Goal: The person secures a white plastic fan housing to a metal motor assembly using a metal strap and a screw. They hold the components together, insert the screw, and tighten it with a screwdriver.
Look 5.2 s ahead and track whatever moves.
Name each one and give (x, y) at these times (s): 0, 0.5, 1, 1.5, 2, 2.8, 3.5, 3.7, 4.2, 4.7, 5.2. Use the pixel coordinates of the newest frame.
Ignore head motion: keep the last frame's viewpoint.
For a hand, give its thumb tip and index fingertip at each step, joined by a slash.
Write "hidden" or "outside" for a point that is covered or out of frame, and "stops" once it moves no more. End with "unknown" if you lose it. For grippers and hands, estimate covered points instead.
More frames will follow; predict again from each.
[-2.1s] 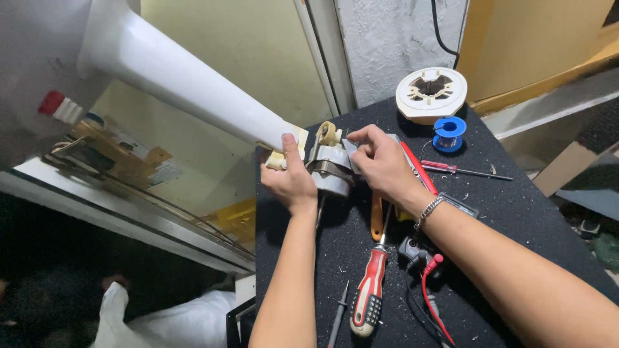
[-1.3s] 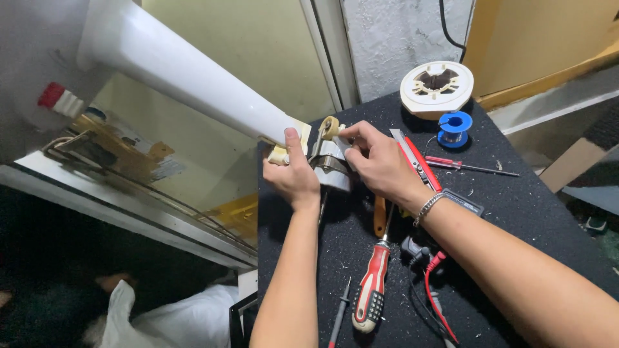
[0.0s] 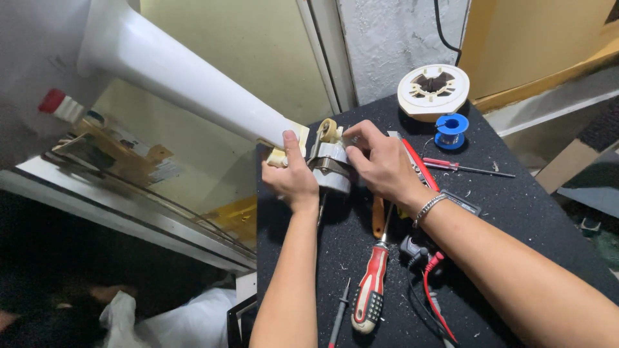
white plastic fan stand with metal motor: (210, 94) (212, 97) (211, 95) (210, 95) (209, 96) (210, 94) (208, 91) (231, 85) (256, 85) stops
left hand: (293, 135)/(285, 145) (293, 137)/(287, 147) (292, 136)/(284, 144) (292, 135)/(284, 145) (292, 135)/(284, 144) (294, 137)/(286, 145) (292, 137)/(281, 143) (300, 135)/(290, 141) (309, 132)/(298, 140) (306, 129)/(296, 139) (308, 127)/(296, 137)
right hand: (351, 153)/(344, 140) (350, 156)/(344, 143) (354, 156)/(349, 143) (357, 154)/(353, 144) (352, 151)/(344, 138) (363, 162)/(362, 149) (358, 156)/(353, 142) (347, 164)/(342, 149) (351, 161)/(345, 150) stops

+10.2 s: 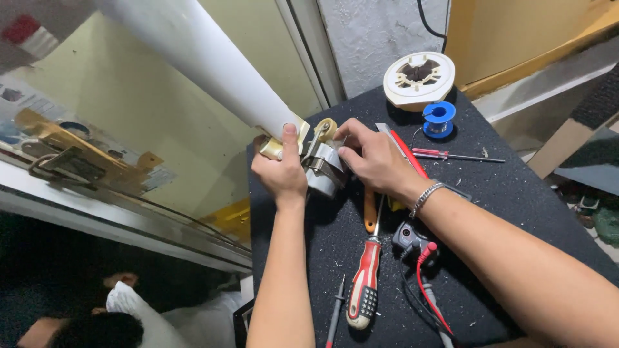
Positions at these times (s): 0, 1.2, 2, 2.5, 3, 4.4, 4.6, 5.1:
right hand: (343, 154)/(337, 142) (349, 154)/(347, 142) (346, 157)/(339, 149) (341, 159)/(333, 152) (345, 149)/(341, 144) (358, 165)/(356, 158) (353, 160)/(351, 151) (353, 152)/(348, 145)

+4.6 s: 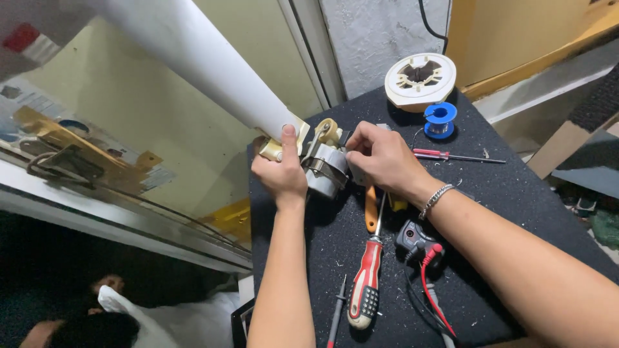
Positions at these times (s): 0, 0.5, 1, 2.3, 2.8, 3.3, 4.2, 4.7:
white plastic fan stand with metal motor: (232, 82) (232, 83) (241, 79) (264, 77) (262, 79) (279, 81) (284, 90) (286, 96)
left hand: (292, 126)/(283, 136) (292, 125)/(284, 135) (299, 123)/(288, 135) (311, 125)/(293, 135) (310, 124)/(293, 135) (309, 132)/(300, 139) stops
right hand: (353, 161)/(351, 152) (353, 153)/(348, 146) (346, 151)/(339, 149) (350, 160)/(344, 162) (351, 153)/(346, 151) (359, 152)/(346, 147) (327, 161)/(331, 164) (325, 161)/(335, 171)

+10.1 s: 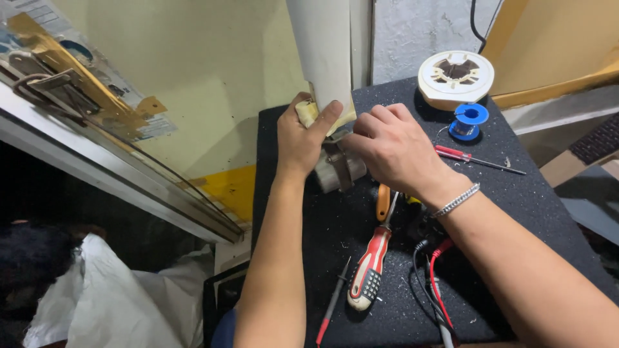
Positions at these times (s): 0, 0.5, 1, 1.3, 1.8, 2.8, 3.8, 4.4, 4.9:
right hand: (351, 137)/(358, 150) (356, 147)/(367, 155) (360, 143)/(357, 142) (359, 142)/(359, 142) (361, 144)/(360, 144) (357, 139)/(356, 143) (358, 141)/(359, 141) (353, 139)/(360, 149) (352, 138)/(359, 148)

